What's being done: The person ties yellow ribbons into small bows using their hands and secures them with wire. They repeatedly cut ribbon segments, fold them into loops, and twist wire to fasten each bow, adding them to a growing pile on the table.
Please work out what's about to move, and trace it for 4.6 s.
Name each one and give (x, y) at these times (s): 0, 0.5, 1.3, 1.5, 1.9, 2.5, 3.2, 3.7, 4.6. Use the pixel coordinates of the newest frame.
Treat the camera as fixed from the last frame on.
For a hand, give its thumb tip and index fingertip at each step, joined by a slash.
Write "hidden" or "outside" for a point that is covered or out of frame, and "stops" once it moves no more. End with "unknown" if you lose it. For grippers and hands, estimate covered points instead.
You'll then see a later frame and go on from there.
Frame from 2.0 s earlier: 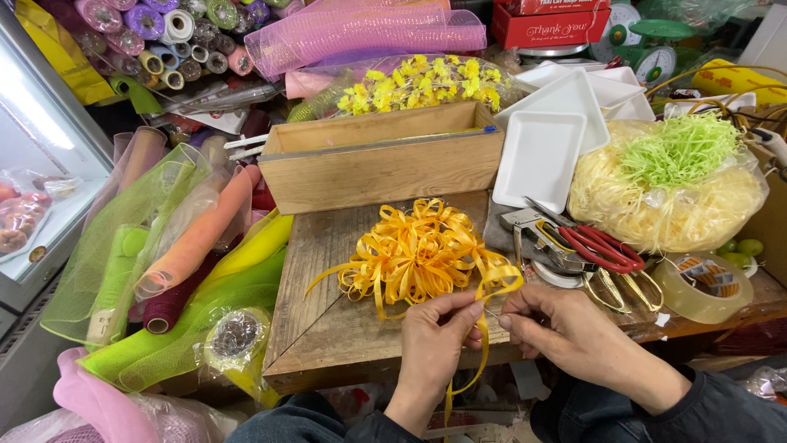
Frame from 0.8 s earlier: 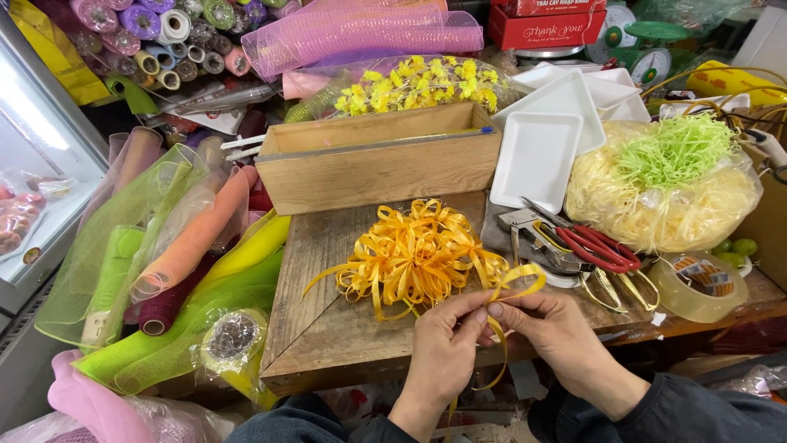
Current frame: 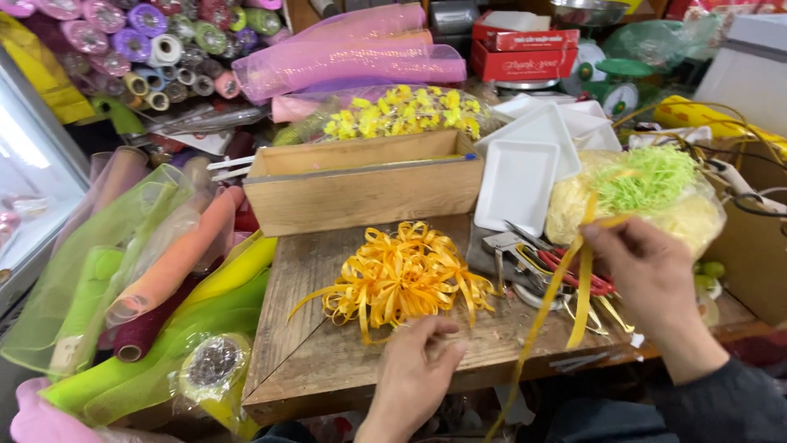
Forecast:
yellow ribbon bow: (584, 240) (534, 286) (527, 299) (506, 313) (500, 321) (484, 334) (547, 331) (519, 321) (521, 339)
left hand: (464, 345)/(463, 330) (470, 314)/(486, 362) (487, 351)/(489, 341) (478, 333)/(470, 322) (482, 343)/(478, 310) (481, 348)/(492, 307) (490, 329)/(519, 339) (490, 343)/(471, 325) (447, 300)/(479, 314)
right hand: (591, 235)/(583, 235) (539, 290)/(532, 283) (531, 302)/(520, 301) (508, 318)/(498, 321) (501, 324)/(490, 324) (484, 338)/(474, 324) (554, 335)/(530, 338) (521, 325)/(514, 330) (526, 344)/(523, 350)

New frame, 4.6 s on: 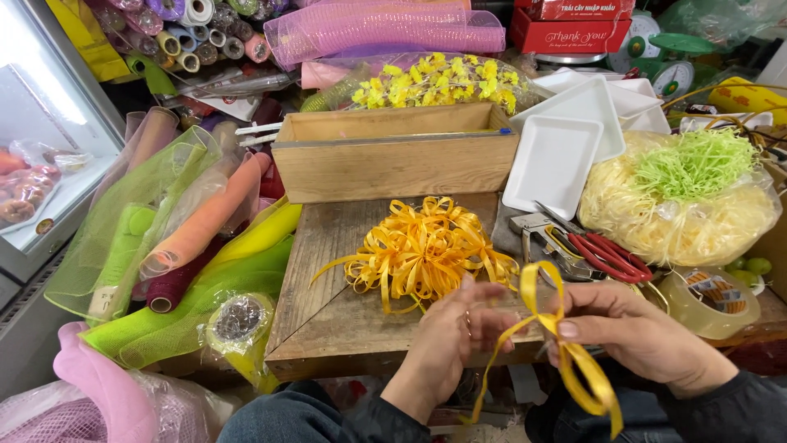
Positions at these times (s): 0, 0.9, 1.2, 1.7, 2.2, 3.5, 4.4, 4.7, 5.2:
yellow ribbon bow: (551, 324) (590, 299) (546, 304) (532, 300) (508, 312) (549, 303) (518, 306) (513, 308) (549, 284)
left hand: (475, 279)/(507, 295) (472, 305)/(481, 286) (495, 315)/(500, 290) (506, 326)/(502, 287) (508, 328)/(515, 291) (497, 302)/(508, 291) (523, 330)/(517, 287) (517, 331)/(521, 285) (498, 304)/(503, 283)
right hand: (556, 329)/(552, 335) (588, 302)/(601, 316) (543, 305)/(541, 306) (532, 297)/(528, 301) (509, 315)/(510, 320) (549, 306)/(529, 298) (519, 310)/(508, 300) (508, 313)/(506, 304) (553, 287)/(552, 288)

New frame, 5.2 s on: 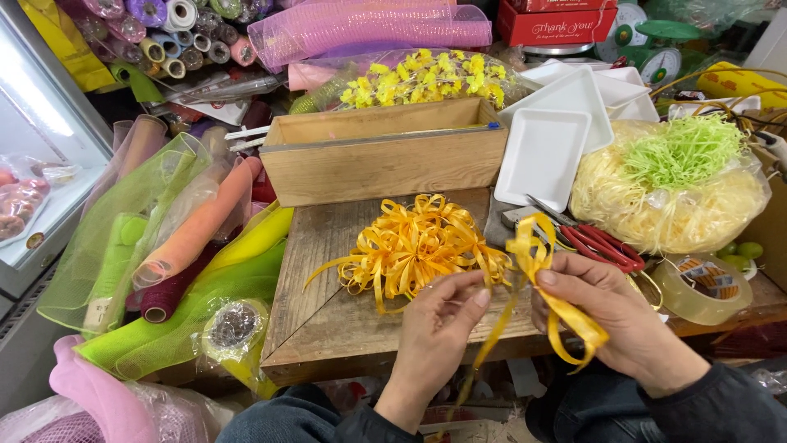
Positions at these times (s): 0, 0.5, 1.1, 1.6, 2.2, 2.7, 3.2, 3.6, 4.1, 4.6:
yellow ribbon bow: (539, 278) (662, 319) (627, 269) (542, 285) (534, 291) (509, 307) (545, 262) (598, 273) (529, 297) (520, 300)
left hand: (488, 300)/(493, 279) (494, 318)/(497, 315) (477, 314)/(483, 285) (498, 317)/(500, 289) (500, 324)/(499, 281) (507, 327)/(518, 288) (521, 350)/(495, 269) (488, 315)/(498, 309) (498, 319)/(495, 291) (504, 322)/(497, 285)
right hand: (543, 280)/(542, 282) (650, 321)/(640, 317) (625, 273)/(639, 287) (544, 289)/(528, 276) (534, 291)/(520, 285) (509, 307)/(505, 307) (550, 265)/(537, 264) (590, 262)/(582, 253) (527, 298)/(512, 294) (517, 303)/(507, 301)

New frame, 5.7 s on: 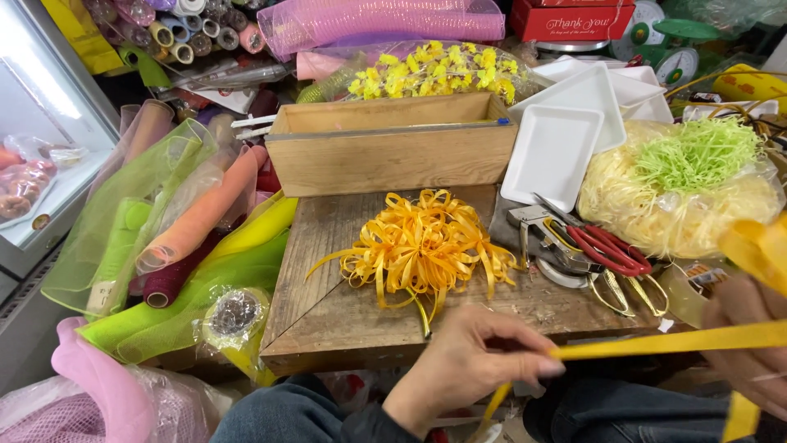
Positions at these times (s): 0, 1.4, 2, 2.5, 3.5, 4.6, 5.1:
yellow ribbon bow: (762, 277) (547, 305) (541, 313) (519, 314) (571, 306) (520, 321) (640, 328)
left hand: (548, 352)/(553, 353) (515, 322)/(510, 276) (514, 321)/(512, 278) (521, 328)/(523, 272) (510, 318)/(512, 299) (523, 335)/(528, 289) (531, 314)/(567, 339)
right hand: outside/(780, 360) (551, 305)/(530, 286) (538, 312)/(518, 289) (519, 312)/(502, 294) (565, 307)/(554, 314) (514, 319)/(499, 299) (636, 331)/(627, 344)

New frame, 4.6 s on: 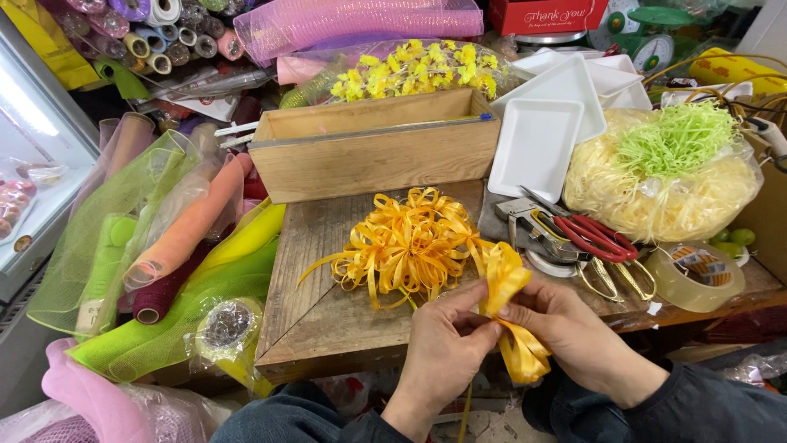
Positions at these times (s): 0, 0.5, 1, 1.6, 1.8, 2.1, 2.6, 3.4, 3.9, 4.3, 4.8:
yellow ribbon bow: (502, 311) (611, 310) (709, 327) (581, 274) (553, 288) (543, 289) (509, 304) (598, 231) (564, 288) (540, 304) (520, 310)
left hand: (503, 324)/(507, 279) (509, 303)/(546, 325) (445, 279)/(440, 276) (491, 310)/(497, 286) (498, 312)/(497, 282) (500, 312)/(499, 281) (500, 319)/(503, 283) (494, 338)/(497, 294) (473, 303)/(495, 291) (499, 331)/(497, 283) (494, 327)/(492, 278)
right hand: (496, 310)/(482, 291) (606, 313)/(599, 326) (687, 354)/(691, 366) (579, 279)/(563, 267) (551, 291)/(535, 277) (538, 293)/(523, 279) (503, 304)/(496, 282) (603, 231)/(592, 218) (564, 290)/(548, 293) (536, 306)/(518, 297) (517, 310)/(499, 297)

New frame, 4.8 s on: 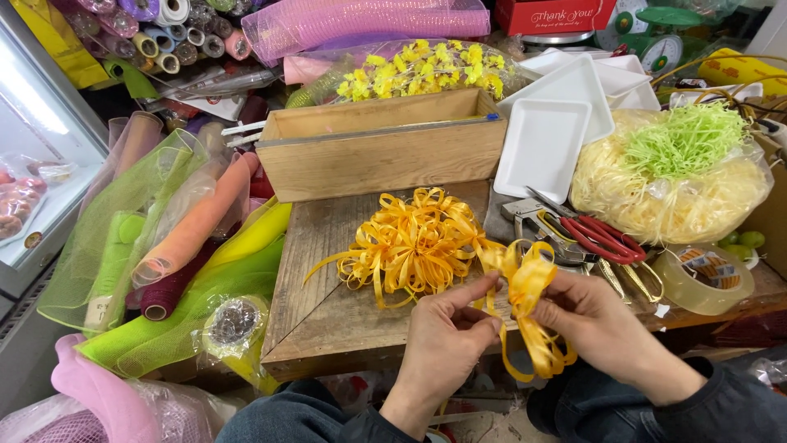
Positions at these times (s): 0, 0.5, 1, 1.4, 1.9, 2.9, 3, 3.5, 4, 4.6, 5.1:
yellow ribbon bow: (528, 308) (509, 307) (508, 305) (503, 312) (505, 299) (437, 287) (433, 284) (413, 278) (445, 289) (419, 285) (409, 283)
thin wire tie: hidden hidden hidden hidden hidden hidden hidden hidden (483, 301) (442, 323) hidden
left hand: (502, 324)/(499, 275) (498, 317)/(495, 267) (509, 306)/(495, 310) (507, 314)/(489, 308) (507, 306)/(492, 312) (436, 278)/(431, 282) (431, 277)/(426, 279) (413, 271)/(407, 273) (451, 267)/(445, 267) (422, 273)/(411, 279) (412, 266)/(401, 273)
right hand: (524, 308)/(506, 294) (505, 307)/(490, 295) (504, 308)/(496, 290) (506, 307)/(503, 300) (500, 304)/(492, 304) (518, 355)/(520, 357) (498, 393)/(501, 392) (412, 422)/(406, 428) (477, 329)/(491, 346) (589, 232)/(603, 232) (586, 269)/(602, 239)

